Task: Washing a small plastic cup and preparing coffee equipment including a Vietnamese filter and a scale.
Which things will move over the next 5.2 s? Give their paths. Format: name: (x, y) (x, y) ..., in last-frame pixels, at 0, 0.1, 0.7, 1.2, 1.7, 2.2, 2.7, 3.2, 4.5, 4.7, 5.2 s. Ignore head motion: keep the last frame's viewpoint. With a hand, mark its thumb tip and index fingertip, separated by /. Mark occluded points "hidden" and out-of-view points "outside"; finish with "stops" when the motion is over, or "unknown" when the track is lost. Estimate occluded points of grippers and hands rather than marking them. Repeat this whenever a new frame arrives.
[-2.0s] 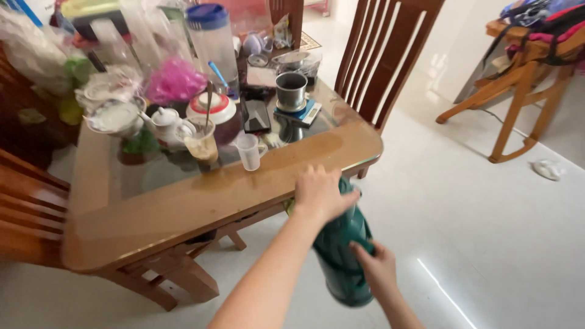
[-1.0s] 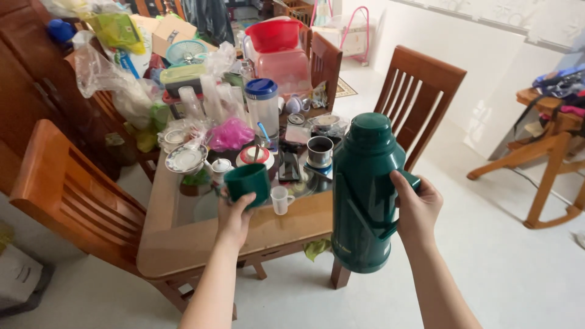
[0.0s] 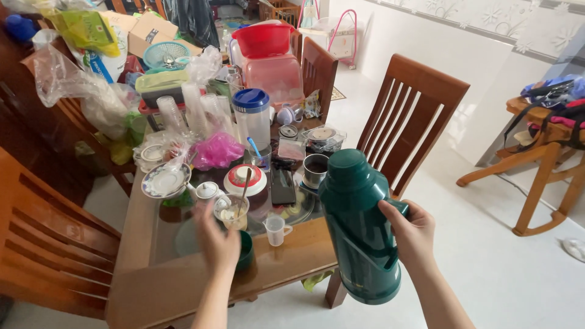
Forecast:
dark green thermos flask: (360, 230) (356, 234) (357, 247) (353, 248) (363, 258) (355, 272) (363, 278) (366, 273) (374, 268) stops
small green thermos screw cap: (347, 164) (347, 164) (338, 171) (280, 190) (265, 228) (252, 263) stops
small clear plastic measuring cup: (275, 230) (275, 230) (275, 230) (275, 230) (275, 230) (291, 227) (296, 229) stops
left hand: (233, 221)/(212, 201) (286, 185)/(280, 164) (350, 187)/(314, 170) (292, 181)/(280, 180) (288, 268)/(266, 239) (300, 236)/(282, 208) (328, 266)/(329, 256) (332, 261)/(333, 253) (340, 262)/(346, 253) stops
right hand: (384, 204)/(384, 211) (377, 205)/(377, 211) (371, 208)/(372, 217) (371, 215)/(373, 225) (379, 225)/(382, 239) (358, 234)/(361, 244) (339, 229)/(350, 239) (332, 222)/(344, 227) (328, 218)/(346, 223) stops

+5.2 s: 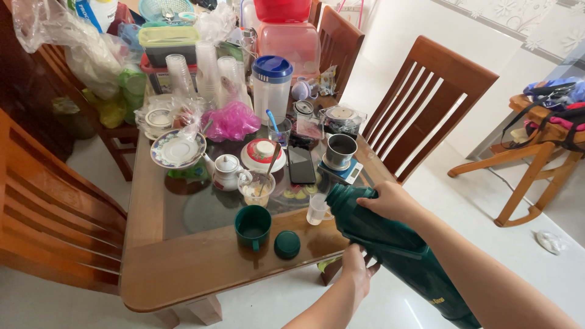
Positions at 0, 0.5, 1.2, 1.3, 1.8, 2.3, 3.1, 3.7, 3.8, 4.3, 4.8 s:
dark green thermos flask: (399, 253) (398, 255) (385, 252) (380, 249) (386, 236) (403, 242) (431, 253) (426, 246) (427, 249) (416, 241) (407, 243)
small green thermos screw cap: (287, 244) (287, 244) (287, 244) (287, 244) (342, 213) (429, 165) (459, 192) (452, 184) (445, 183) (419, 173) (397, 176)
left hand: (361, 244)/(366, 237) (360, 245)/(366, 239) (347, 238)/(348, 223) (341, 239)/(339, 225) (303, 229)/(295, 215) (427, 167)/(393, 148) (435, 197)/(442, 183) (437, 194)/(422, 158) (457, 190)/(406, 157) (408, 178)/(370, 150) (235, 216)/(216, 225)
right hand: (358, 201)/(374, 207) (357, 202)/(373, 208) (373, 203)/(378, 211) (383, 206)/(384, 215) (415, 201)/(414, 212) (428, 210)/(431, 224) (457, 219)/(461, 233) (450, 213)/(449, 224) (447, 212)/(444, 221) (438, 206)/(433, 213) (427, 206)/(424, 213)

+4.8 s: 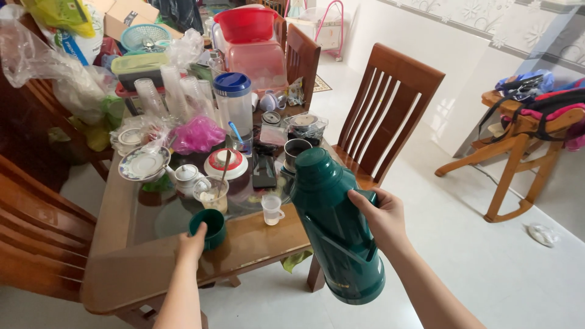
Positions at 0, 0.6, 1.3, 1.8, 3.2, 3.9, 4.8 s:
dark green thermos flask: (336, 228) (331, 229) (334, 234) (339, 239) (345, 238) (339, 236) (345, 241)
green thermos cup lid with handle: (208, 228) (218, 219) (306, 166) (312, 169) (318, 168) (314, 168) (323, 175)
left hand: (200, 222)/(185, 232) (211, 230)/(212, 232) (318, 162)/(287, 143) (318, 172)/(311, 138) (337, 154)/(310, 131) (340, 171)/(296, 131) (343, 185)/(306, 137)
right hand: (351, 193)/(352, 200) (344, 193)/(344, 199) (343, 196)/(342, 201) (347, 200)/(345, 202) (353, 197)/(353, 204) (351, 199)/(352, 206) (357, 206)/(358, 213)

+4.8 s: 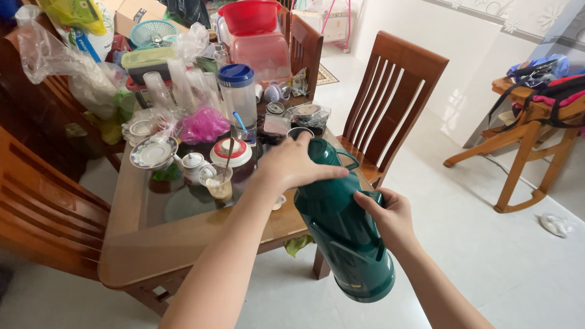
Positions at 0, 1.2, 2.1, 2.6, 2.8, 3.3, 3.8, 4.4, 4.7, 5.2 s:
dark green thermos flask: (345, 230) (292, 307) (273, 304) (266, 295) (276, 287) (276, 287) (276, 287) hidden hidden hidden
green thermos cup lid with handle: (323, 164) (288, 281) (273, 284) (267, 281) (276, 280) (276, 280) (276, 280) hidden hidden hidden
small clear plastic measuring cup: (278, 201) (278, 201) (278, 201) (278, 201) (278, 201) (280, 191) (282, 196) (296, 174) (323, 133) (335, 118)
left hand: (342, 174)/(305, 127) (286, 300)/(288, 266) (268, 299)/(271, 275) (284, 292)/(281, 269) (295, 282)/(291, 275) (288, 207)/(278, 204) (285, 211)/(267, 194) (289, 183)/(284, 170) (295, 157)/(295, 147) (290, 128)/(292, 134)
right hand: (358, 196)/(359, 203) (306, 298)/(305, 303) (284, 298)/(284, 300) (291, 294)/(293, 291) (286, 288)/(285, 281) (298, 227)/(296, 232) (288, 203)/(293, 197) (306, 177)/(308, 175) (336, 137)/(336, 133) (346, 114)/(340, 110)

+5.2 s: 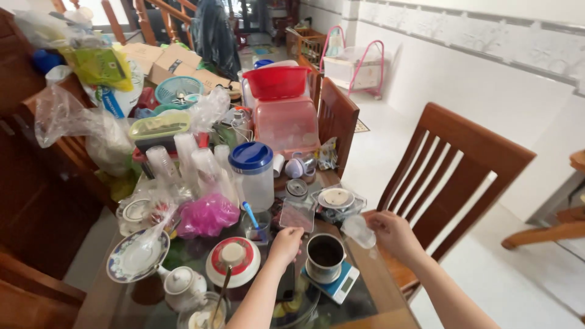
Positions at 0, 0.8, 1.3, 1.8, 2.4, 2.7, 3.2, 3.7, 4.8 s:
small clear plastic measuring cup: (358, 231) (352, 234) (344, 233) (357, 235) (351, 244) (352, 245) (349, 256) (343, 281) (344, 312)
metal Vietnamese coffee filter: (325, 258) (325, 258) (325, 258) (325, 258) (327, 260) (328, 261) (324, 274) (314, 301) (321, 315)
left hand: (301, 229)/(304, 234) (308, 227)/(307, 236) (301, 228)/(301, 235) (295, 246)/(298, 243) (307, 265)/(307, 262) (310, 265)/(311, 266) (304, 279)/(303, 277) (294, 306)/(293, 305) (286, 307)/(289, 303)
right hand: (374, 226)/(367, 219) (359, 225)/(354, 222) (350, 225)/(347, 224) (362, 225)/(360, 225) (358, 234)/(354, 234) (360, 237)/(356, 235) (359, 249)/(355, 245) (353, 274)/(348, 270) (359, 308)/(347, 305)

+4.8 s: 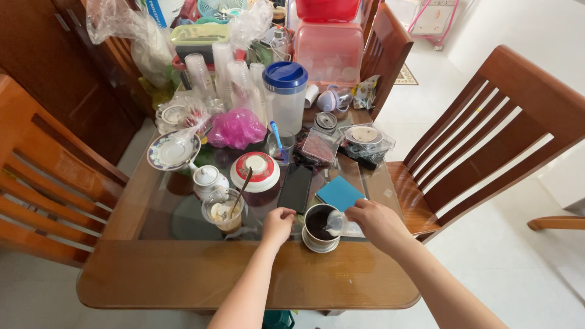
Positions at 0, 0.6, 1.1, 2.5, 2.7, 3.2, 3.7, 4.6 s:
small clear plastic measuring cup: (343, 224) (354, 207) (345, 216) (335, 200) (341, 198) (349, 203) (349, 206) (349, 221)
left hand: (292, 214)/(296, 213) (293, 210)/(295, 209) (299, 205)/(302, 203) (298, 204)/(301, 203) (298, 203)/(301, 202) (300, 202)/(302, 201) (297, 205)/(298, 202) (296, 208)/(299, 206)
right hand: (358, 220)/(347, 216) (365, 202)/(359, 199) (361, 211)/(352, 208) (351, 195)/(343, 193) (356, 196)/(348, 193) (366, 199)/(356, 197) (365, 202)/(357, 201) (361, 215)/(355, 214)

